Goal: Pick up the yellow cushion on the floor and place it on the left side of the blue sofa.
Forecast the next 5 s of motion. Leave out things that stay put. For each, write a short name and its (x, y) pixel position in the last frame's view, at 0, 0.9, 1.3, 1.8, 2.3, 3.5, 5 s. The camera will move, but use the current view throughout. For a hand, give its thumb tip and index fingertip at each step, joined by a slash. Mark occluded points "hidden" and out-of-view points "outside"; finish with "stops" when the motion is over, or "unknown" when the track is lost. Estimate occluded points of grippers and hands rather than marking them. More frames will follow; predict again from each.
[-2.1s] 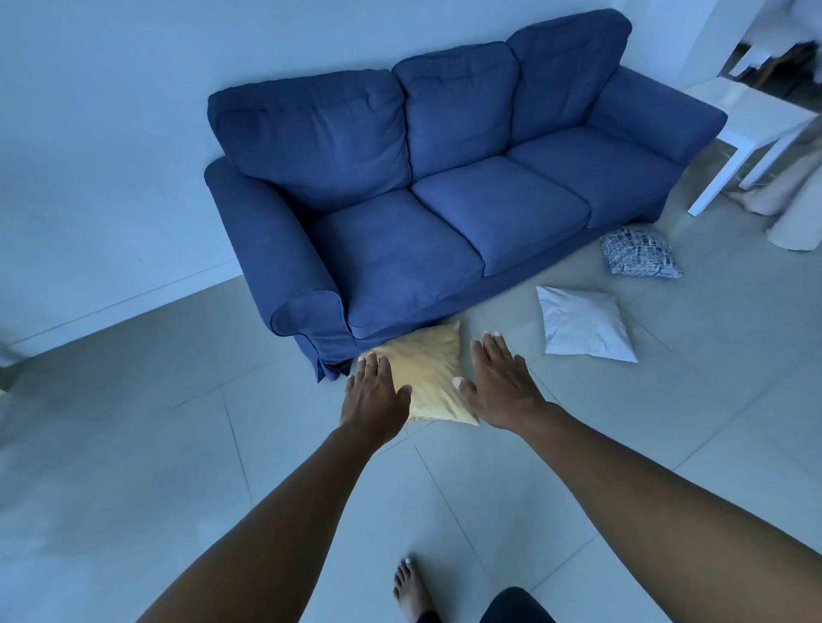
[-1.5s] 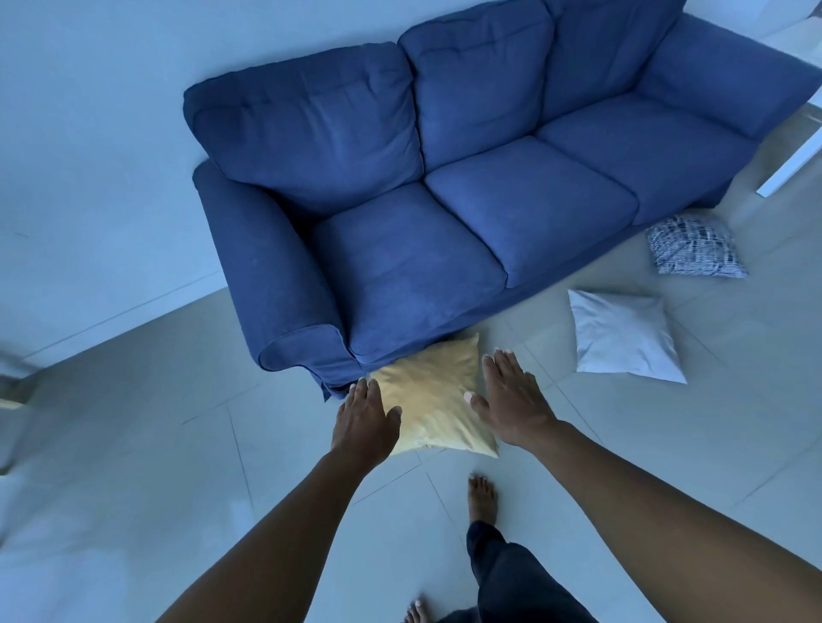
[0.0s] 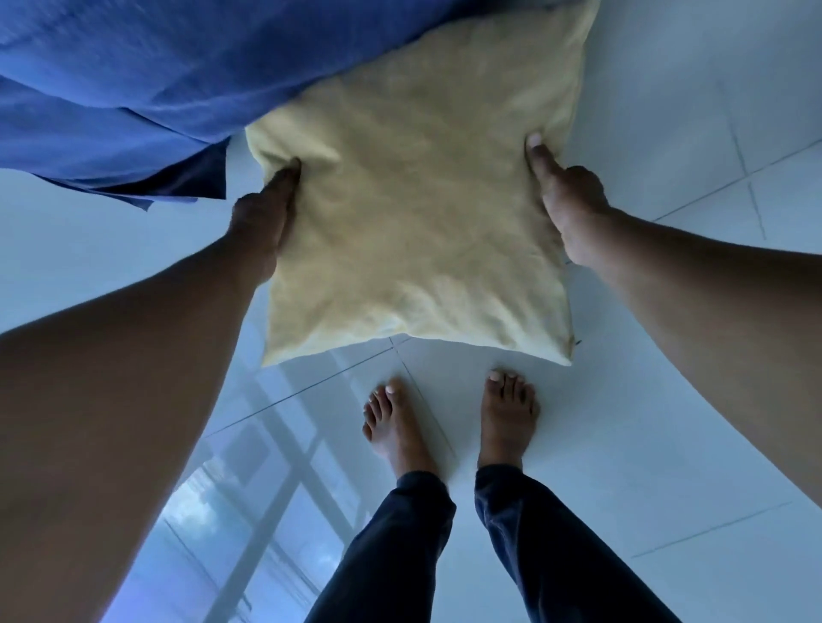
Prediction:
yellow cushion: (421, 193) (630, 400) hidden hidden hidden hidden hidden
left hand: (367, 313)/(371, 313) (401, 523)/(436, 484) unknown

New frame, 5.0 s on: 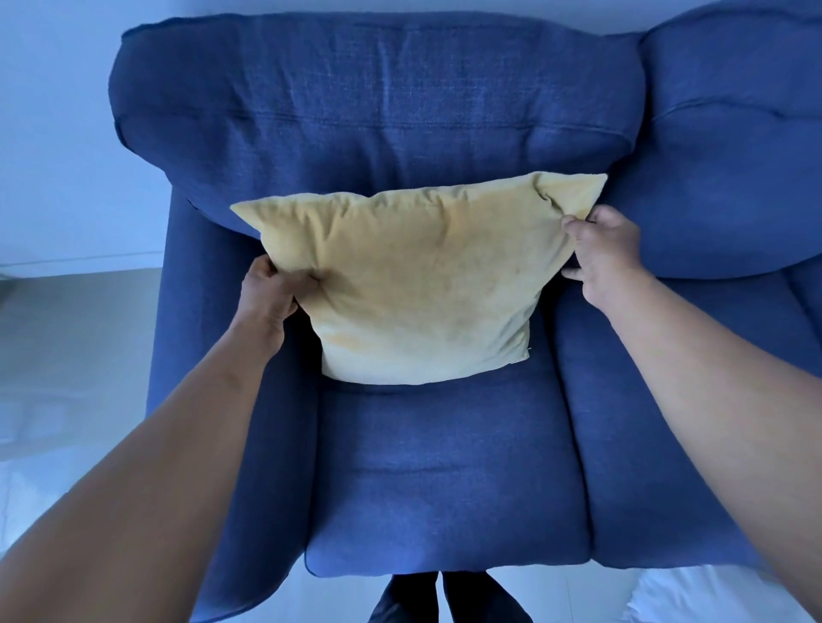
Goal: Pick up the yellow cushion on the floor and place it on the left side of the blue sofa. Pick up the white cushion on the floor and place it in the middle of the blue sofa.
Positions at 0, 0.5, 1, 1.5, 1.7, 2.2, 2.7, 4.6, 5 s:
yellow cushion: (424, 280) (417, 272) (402, 261) stops
white cushion: (713, 597) (713, 597) (713, 597) (713, 597) (713, 597) (713, 597) (713, 597) hidden outside
left hand: (314, 280)/(302, 260) (262, 219)/(251, 216) (301, 280)/(275, 260) (518, 406)/(491, 335) (639, 518)/(613, 419) outside outside unknown
right hand: (564, 216)/(575, 220) (571, 195)/(567, 200) (617, 245)/(613, 245) (708, 470)/(764, 424) (792, 609)/outside outside outside unknown

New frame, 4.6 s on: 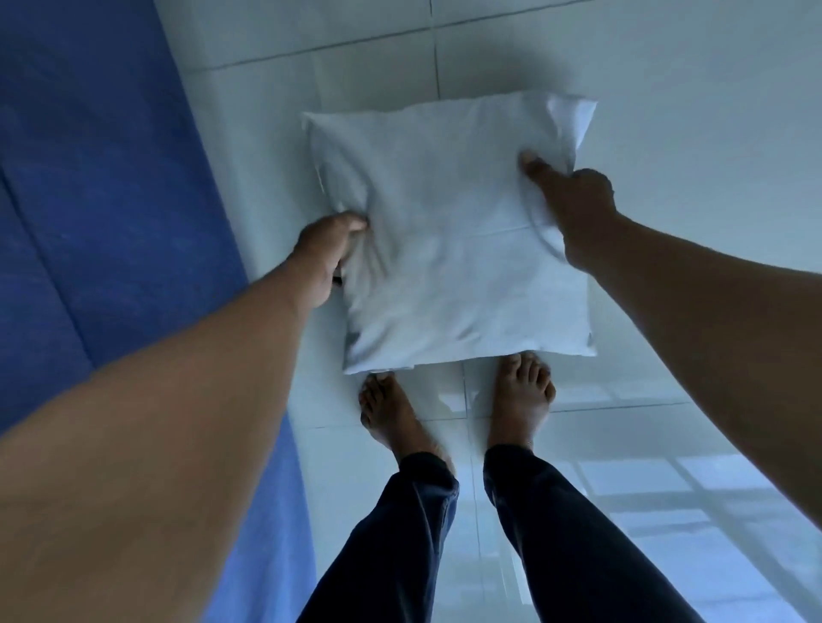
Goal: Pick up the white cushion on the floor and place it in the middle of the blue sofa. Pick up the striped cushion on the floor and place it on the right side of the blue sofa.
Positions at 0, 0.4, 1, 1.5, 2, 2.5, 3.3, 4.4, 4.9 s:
white cushion: hidden (457, 196) hidden hidden hidden hidden outside outside outside

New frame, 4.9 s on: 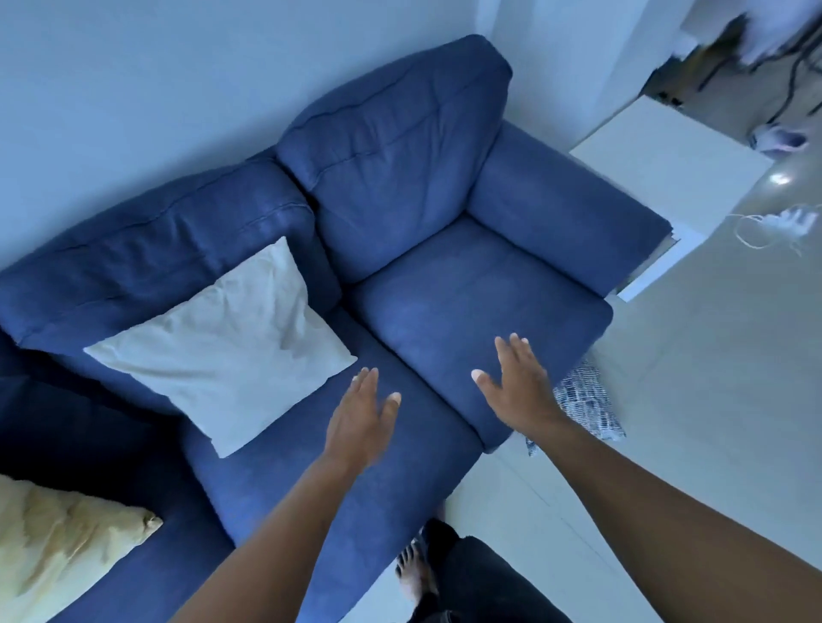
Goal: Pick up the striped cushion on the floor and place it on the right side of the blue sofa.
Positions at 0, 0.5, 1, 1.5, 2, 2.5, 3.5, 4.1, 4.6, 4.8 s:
striped cushion: (584, 405) (584, 405) (584, 405) (584, 405) (576, 392) (565, 435) (754, 323) (623, 229) (535, 186) (520, 174)
left hand: (398, 394)/(375, 366) (546, 419)/(529, 378) (641, 401)/(615, 372) (615, 399)/(592, 386) (552, 392)/(531, 393) (562, 407)/(555, 409) (697, 309)/(703, 300) (568, 241)/(543, 227) (490, 200)/(474, 198) (471, 181)/(459, 187)
right hand: (482, 373)/(508, 341) (661, 450)/(699, 432) (736, 435)/(762, 426) (663, 409)/(677, 410) (604, 390)/(616, 395) (562, 503)/(561, 500) outside (712, 177)/(693, 182) (587, 143)/(579, 137) (566, 113)/(550, 122)

